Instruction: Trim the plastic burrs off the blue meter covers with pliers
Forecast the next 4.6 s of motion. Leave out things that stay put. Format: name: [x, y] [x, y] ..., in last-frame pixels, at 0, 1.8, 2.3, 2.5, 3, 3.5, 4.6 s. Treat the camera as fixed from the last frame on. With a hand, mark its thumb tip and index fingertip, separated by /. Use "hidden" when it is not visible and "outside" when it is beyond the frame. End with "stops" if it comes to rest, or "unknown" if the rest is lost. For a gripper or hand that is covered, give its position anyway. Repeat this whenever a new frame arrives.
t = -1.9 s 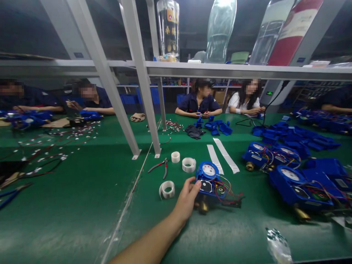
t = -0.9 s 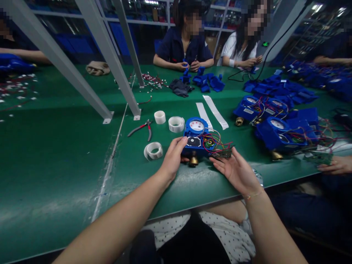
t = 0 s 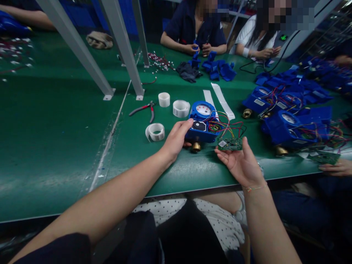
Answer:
wide roll of white barcode labels: [181, 109] [181, 109] [181, 107] [174, 97] [179, 124] [206, 147] [205, 148]
left hand: [191, 119]/[192, 124] [165, 97]/[170, 98] [176, 112]/[178, 110] [178, 98]/[175, 107] [176, 113]/[178, 130] [202, 156]/[208, 162] [201, 153]/[209, 155]

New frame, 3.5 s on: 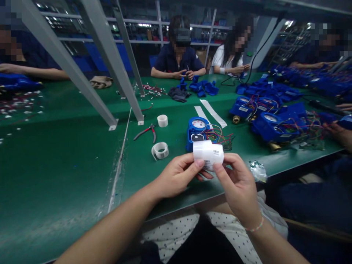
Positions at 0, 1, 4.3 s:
wide roll of white barcode labels: [208, 155] [208, 155] [169, 126]
left hand: [206, 162]/[212, 166] [205, 159]/[212, 161] [193, 147]/[201, 140]
right hand: [215, 165]/[215, 162] [217, 170]/[222, 158] [231, 187]/[228, 182]

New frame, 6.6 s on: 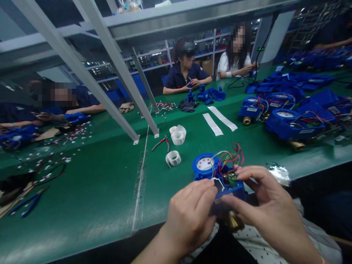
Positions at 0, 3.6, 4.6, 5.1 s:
blue water meter with brass fittings: [217, 185] [201, 143] stops
left hand: [211, 206]/[219, 191] [193, 161]/[204, 152] [196, 160]/[202, 150] [192, 159]/[202, 152]

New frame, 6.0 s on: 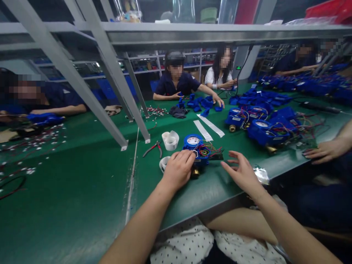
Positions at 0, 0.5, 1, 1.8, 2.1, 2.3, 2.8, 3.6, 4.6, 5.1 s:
green circuit board with display: [216, 156] [213, 151] [191, 156] [188, 156] [186, 156] [187, 156] [193, 156] [195, 160] [199, 172] [200, 172]
left hand: [189, 165]/[195, 156] [196, 170]/[197, 160] [187, 157]/[191, 166] [184, 156]/[191, 158] [183, 156]/[191, 161] [184, 155]/[190, 161] [183, 152]/[187, 158] [189, 160]/[193, 163] [207, 187]/[210, 180] [208, 186]/[210, 181]
right hand: [222, 163]/[226, 155] [221, 156]/[219, 150] [193, 174]/[183, 165] [190, 157]/[186, 153] [187, 157]/[186, 154] [187, 156]/[189, 155] [254, 163]/[257, 164] [231, 166]/[234, 160] [203, 156]/[201, 153] [203, 155]/[201, 153]

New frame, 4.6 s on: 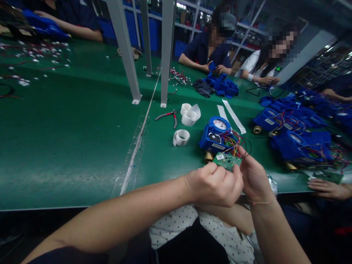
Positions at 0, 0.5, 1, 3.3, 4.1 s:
green circuit board with display: [228, 161] [228, 161] [229, 162] [291, 159] [291, 159]
left hand: [239, 181]/[240, 174] [240, 181]/[239, 176] [251, 206]/[236, 180] [214, 160]/[215, 160] [203, 146]/[205, 148]

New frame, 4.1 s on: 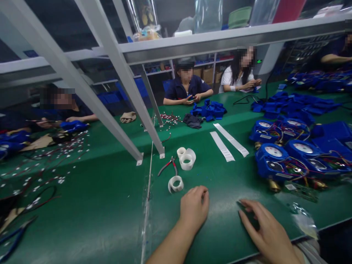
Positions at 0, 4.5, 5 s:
red-handled cutting pliers: [170, 165] [148, 169] [146, 167]
left hand: [206, 195]/[209, 196] [150, 168]/[150, 167] [150, 164]/[156, 166]

